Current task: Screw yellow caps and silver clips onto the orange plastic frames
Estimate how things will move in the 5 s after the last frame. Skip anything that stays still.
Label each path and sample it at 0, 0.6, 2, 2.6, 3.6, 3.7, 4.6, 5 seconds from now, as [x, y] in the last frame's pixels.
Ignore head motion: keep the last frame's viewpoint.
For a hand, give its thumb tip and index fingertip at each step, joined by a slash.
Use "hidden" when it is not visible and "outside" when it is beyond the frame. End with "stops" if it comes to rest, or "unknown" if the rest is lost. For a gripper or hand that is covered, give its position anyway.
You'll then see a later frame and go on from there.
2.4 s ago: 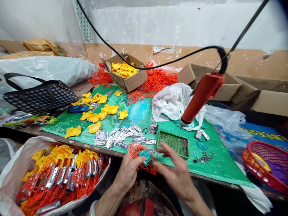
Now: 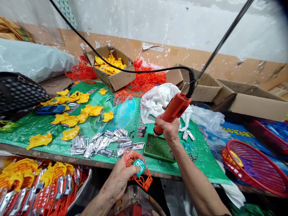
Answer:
orange electric screwdriver: [172, 112] [205, 130] [199, 141] [184, 144] [178, 114] [176, 114] [175, 115] [196, 113]
left hand: [141, 168]/[142, 160] [144, 167]/[143, 158] [143, 169]/[142, 162] [143, 174]/[142, 166] [146, 174]/[146, 162] [146, 174]/[145, 162] [144, 170]/[143, 160] [142, 168]/[140, 155]
right hand: [156, 119]/[162, 108] [167, 142]/[177, 117] [151, 155]/[159, 132] [145, 160]/[149, 154] [159, 119]/[164, 117] [159, 119]/[162, 119] [158, 119]/[166, 109] [169, 122]/[173, 113]

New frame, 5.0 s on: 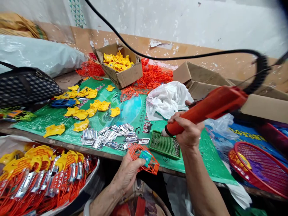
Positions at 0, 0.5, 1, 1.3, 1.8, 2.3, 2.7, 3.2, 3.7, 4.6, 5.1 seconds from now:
orange electric screwdriver: [205, 110] [225, 130] [216, 133] [217, 134] [218, 137] [218, 137] [216, 137] [210, 139] [219, 135] [194, 114] [191, 114]
orange plastic frame with teal block: [144, 159] [143, 159] [143, 159] [144, 160] [144, 161] [144, 161] [144, 161] [144, 161] [145, 162] [150, 165] [150, 164]
left hand: [148, 160]/[145, 149] [147, 160]/[145, 151] [146, 160]/[144, 150] [147, 160]/[145, 152] [147, 161]/[146, 152] [147, 160]/[146, 153] [147, 161]/[146, 152] [147, 161]/[145, 153] [147, 161]/[147, 153] [151, 159]/[152, 156] [152, 159]/[153, 156]
right hand: [176, 118]/[181, 109] [178, 143]/[190, 120] [170, 143]/[182, 120] [170, 145]/[182, 121] [170, 147]/[184, 121] [170, 147]/[182, 122] [169, 146]/[183, 120] [167, 148]/[179, 125] [174, 146]/[184, 121] [173, 118]/[176, 119] [171, 118]/[176, 115]

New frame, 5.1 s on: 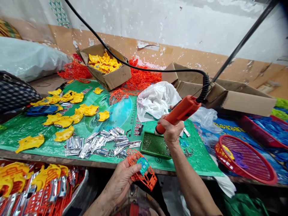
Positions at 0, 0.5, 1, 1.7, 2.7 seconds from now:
orange electric screwdriver: [179, 113] [178, 114] [178, 114] [197, 113] [204, 139]
left hand: [143, 163]/[145, 159] [142, 163]/[143, 158] [143, 163]/[143, 158] [140, 159]/[141, 155] [140, 158]/[142, 155]
right hand: [161, 119]/[165, 115] [160, 119]/[163, 121] [160, 119]/[164, 119] [169, 122]/[174, 112] [164, 155]/[174, 129]

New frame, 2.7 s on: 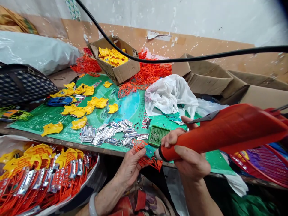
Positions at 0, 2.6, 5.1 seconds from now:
orange electric screwdriver: [220, 132] [211, 165] [189, 132]
orange plastic frame with teal block: [148, 155] outside hidden
left hand: [148, 148]/[149, 146] outside/[143, 204] unknown
right hand: [174, 145]/[186, 120] [189, 171]/[189, 145] [171, 142]/[177, 132]

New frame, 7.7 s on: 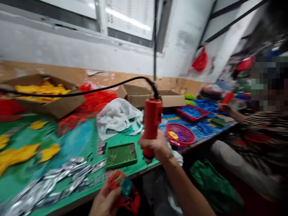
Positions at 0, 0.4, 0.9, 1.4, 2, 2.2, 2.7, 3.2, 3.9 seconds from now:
orange electric screwdriver: [152, 125] [137, 114] [81, 128] [133, 114] [123, 101] [107, 101] stops
orange plastic frame with teal block: [124, 190] [110, 208] outside [110, 210] [114, 200] [109, 202] [106, 206] [108, 206] [105, 205]
left hand: [122, 181]/[118, 172] [111, 196]/[111, 186] [99, 208]/[102, 195] [110, 198]/[109, 188] [113, 192]/[111, 180] [109, 192]/[110, 182] [94, 190]/[103, 185] [111, 191]/[111, 185] [103, 189]/[104, 182]
right hand: [135, 141]/[141, 138] [134, 118]/[140, 116] [66, 142]/[78, 136] [134, 121]/[140, 118] [128, 121]/[131, 115] [138, 128]/[139, 125] [136, 147]/[137, 143] [145, 135]/[146, 132] [145, 141]/[148, 143]

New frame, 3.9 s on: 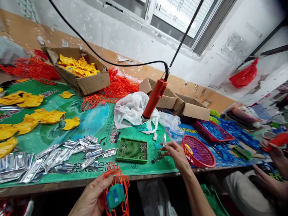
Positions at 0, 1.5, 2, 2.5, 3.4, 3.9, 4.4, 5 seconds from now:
orange plastic frame with teal block: [116, 194] [119, 206] [116, 209] [110, 193] [125, 187] [125, 184] [123, 177] [126, 180]
silver clip: [165, 140] [127, 178] [124, 178] [134, 179] [128, 192] [125, 189] [122, 192] hidden
left hand: [118, 178]/[118, 169] [120, 176]/[122, 172] [116, 181]/[119, 177] [105, 175]/[109, 171] [118, 195]/[122, 170] [123, 190]/[128, 182] [120, 195]/[127, 188] [117, 201]/[128, 197]
right hand: [164, 144]/[165, 148] [126, 174]/[125, 178] [125, 181]/[123, 182] [134, 177]/[133, 174] [129, 190]/[128, 196] [128, 192]/[128, 188] [132, 194]/[128, 192] [135, 197]/[131, 197]

